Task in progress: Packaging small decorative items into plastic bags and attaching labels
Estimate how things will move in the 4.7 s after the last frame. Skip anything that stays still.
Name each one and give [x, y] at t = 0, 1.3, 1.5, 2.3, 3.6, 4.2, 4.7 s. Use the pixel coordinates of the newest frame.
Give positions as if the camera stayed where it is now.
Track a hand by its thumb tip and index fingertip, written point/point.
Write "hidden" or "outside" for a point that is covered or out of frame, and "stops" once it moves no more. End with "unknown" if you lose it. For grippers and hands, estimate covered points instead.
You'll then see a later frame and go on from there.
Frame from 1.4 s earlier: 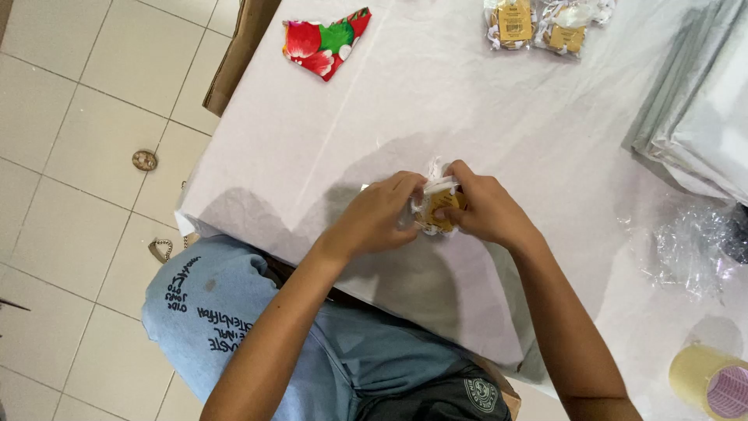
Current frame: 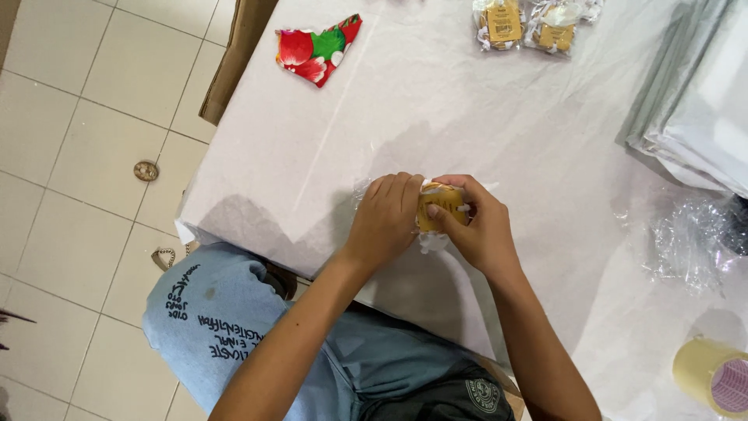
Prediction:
small clear plastic bag: [365, 196] [359, 198] [364, 199] [408, 190] [384, 182] [385, 171] [386, 170]
left hand: [424, 207]/[422, 182] [417, 215]/[417, 183] [427, 213]/[424, 184] [429, 205]/[413, 195] [410, 196]/[415, 195] [414, 195]/[418, 191] [408, 192]/[415, 189]
right hand: [428, 211]/[437, 181] [436, 205]/[456, 191] [434, 204]/[452, 191] [442, 200]/[455, 176] [435, 201]/[447, 185] [438, 205]/[447, 190] [446, 201]/[455, 188]

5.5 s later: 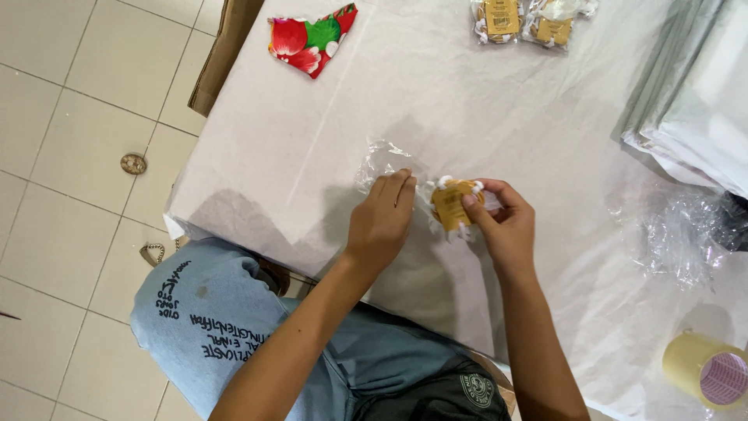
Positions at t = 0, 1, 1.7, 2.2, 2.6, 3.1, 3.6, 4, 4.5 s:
bunch of white ribboned ornaments with yellow-brown tags: [453, 203] [439, 204] [446, 196] [444, 196] [439, 194] [426, 198] [422, 197] [419, 196] [406, 201]
small clear plastic bag: [386, 166] [396, 166] [407, 163] [409, 168] [417, 157] [405, 159] [404, 161] [399, 163] [387, 169]
left hand: [402, 189]/[410, 180] [413, 196]/[424, 181] [422, 197]/[435, 184] [432, 197]/[443, 182] [433, 202]/[428, 196] [414, 180]/[408, 170] [416, 187]/[406, 169] [419, 193]/[411, 174] [420, 192]/[411, 179]
right hand: [462, 199]/[472, 184] [441, 200]/[447, 175] [444, 191]/[469, 168] [444, 191]/[454, 186] [454, 186]/[471, 185] [440, 192]/[456, 189] [437, 189]/[451, 183] [438, 189]/[447, 179] [424, 194]/[436, 191]

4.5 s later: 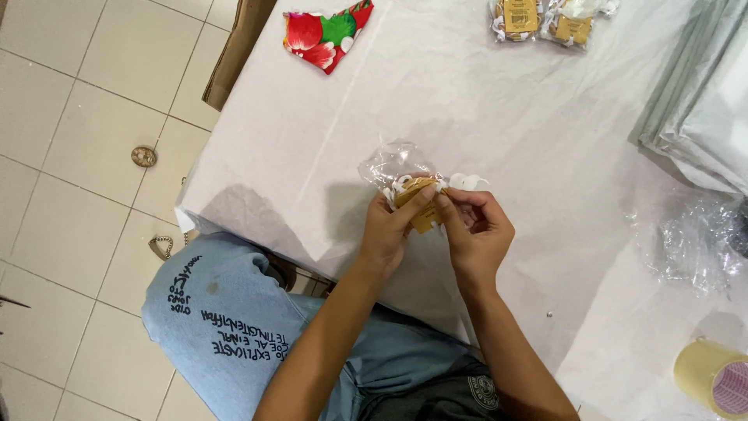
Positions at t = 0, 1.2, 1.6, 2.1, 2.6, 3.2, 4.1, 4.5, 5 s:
bunch of white ribboned ornaments with yellow-brown tags: [417, 200] [409, 180] [411, 176] [424, 181] [448, 207] [436, 208] [424, 219] stops
small clear plastic bag: [399, 167] [405, 170] [415, 177] [426, 184] [450, 208] [438, 206] [427, 216] stops
left hand: [431, 191]/[422, 178] [428, 191]/[418, 195] [435, 192]/[421, 201] [407, 180]/[428, 208] [442, 214]/[411, 180] [431, 201]/[427, 191] [428, 182]/[446, 181] stops
right hand: [436, 194]/[448, 190] [423, 211]/[441, 202] [430, 199]/[456, 187] [433, 213]/[437, 205] [460, 222]/[462, 199] [475, 196]/[461, 182] [436, 211]/[437, 210] [426, 219]/[429, 201] [445, 208]/[474, 180]

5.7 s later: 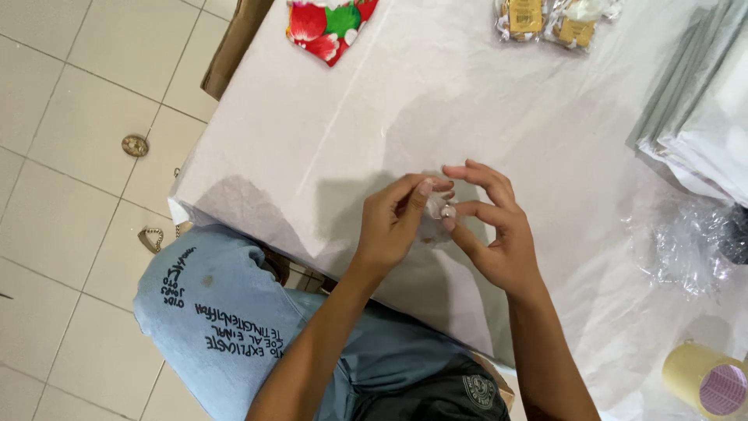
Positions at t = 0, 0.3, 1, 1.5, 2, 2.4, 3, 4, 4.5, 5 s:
right hand: [441, 219]/[438, 217] [446, 217]/[449, 217] [420, 235]/[424, 222] [459, 216]/[472, 211] [440, 233]/[448, 230] [451, 221]/[465, 231] [448, 218]/[467, 217] [440, 218]/[445, 199] [435, 228]/[435, 228] [444, 225]/[465, 219]

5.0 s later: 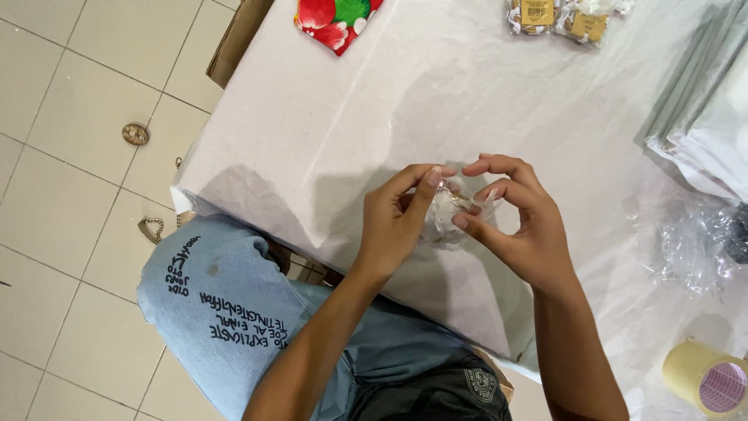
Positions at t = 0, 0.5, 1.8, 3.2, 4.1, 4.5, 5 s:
bunch of white ribboned ornaments with yellow-brown tags: [446, 213] [449, 214] [444, 233] [452, 223] [454, 229] [453, 232] [456, 212]
small clear plastic bag: [450, 213] [452, 212] [445, 231] [455, 219] [459, 227] [458, 228] [459, 209]
left hand: [436, 171]/[453, 169] [442, 176]/[458, 172] [444, 185]/[457, 190] [464, 227]/[467, 188] [468, 228]/[467, 204] [462, 222]/[465, 205] [456, 192]/[467, 197]
right hand: [454, 219]/[475, 214] [481, 204]/[484, 194] [455, 230]/[450, 214] [487, 214]/[494, 210] [485, 223]/[490, 205] [477, 225]/[483, 216] [475, 220]/[484, 210]

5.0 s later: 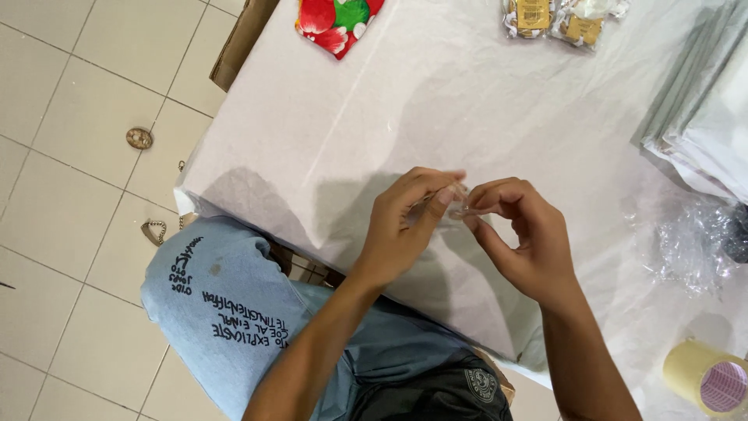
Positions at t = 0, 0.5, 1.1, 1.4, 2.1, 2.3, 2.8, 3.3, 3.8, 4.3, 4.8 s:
bunch of white ribboned ornaments with yellow-brown tags: [452, 210] [453, 210] [448, 231] [452, 240] [467, 191] [464, 155] [460, 160] stops
small clear plastic bag: [456, 207] [455, 206] [449, 228] [452, 238] [469, 190] [465, 158] [460, 160] stops
left hand: [452, 190]/[463, 196] [446, 186]/[461, 188] [451, 188]/[463, 200] [458, 202]/[458, 196] [453, 181]/[455, 176] [436, 181]/[450, 178] [444, 184]/[444, 181] [441, 167]/[435, 171] [443, 165]/[434, 174] stops
right hand: [472, 218]/[480, 208] [462, 225]/[483, 186] [483, 202]/[490, 199] [488, 196]/[485, 186] [491, 182]/[490, 183] [479, 187]/[481, 185] [473, 183]/[473, 186] [477, 166]/[479, 179] [468, 167]/[475, 185] [469, 169]/[475, 186] [471, 167]/[510, 182]

